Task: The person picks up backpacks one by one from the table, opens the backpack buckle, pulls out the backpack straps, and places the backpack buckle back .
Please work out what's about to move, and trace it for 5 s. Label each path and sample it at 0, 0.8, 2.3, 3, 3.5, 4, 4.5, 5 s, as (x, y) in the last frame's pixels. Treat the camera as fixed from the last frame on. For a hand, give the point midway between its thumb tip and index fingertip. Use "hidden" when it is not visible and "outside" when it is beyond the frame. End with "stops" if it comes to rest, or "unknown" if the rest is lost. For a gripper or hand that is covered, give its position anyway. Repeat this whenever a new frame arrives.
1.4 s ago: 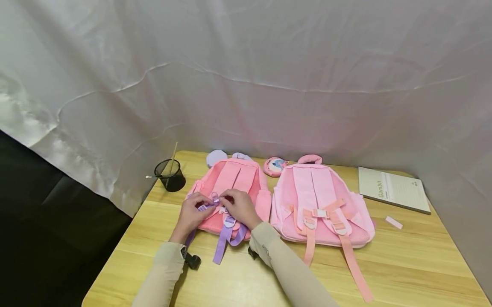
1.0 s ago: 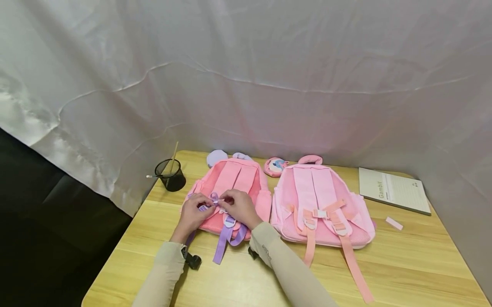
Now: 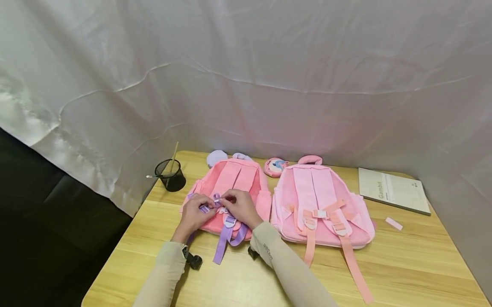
left hand: (217, 208) (219, 208) (219, 212) (218, 200) stops

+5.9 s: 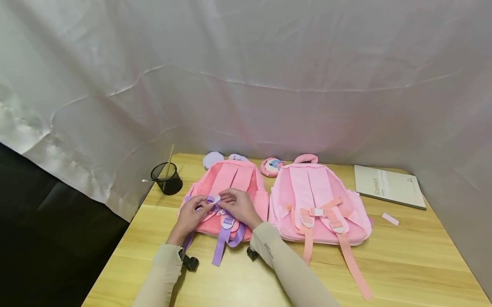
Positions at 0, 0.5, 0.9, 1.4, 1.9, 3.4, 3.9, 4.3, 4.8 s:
white plastic buckle of the purple-strapped backpack: (217, 200) (217, 199) (217, 200) (215, 201) (216, 199) (219, 196) (221, 193) stops
purple chest strap: (211, 202) (211, 202) (211, 202) (210, 202) (212, 205) (217, 203) (221, 202) stops
right hand: (220, 199) (220, 199) (220, 199) (218, 200) (220, 198) (223, 195) (225, 193) (226, 192) (228, 190)

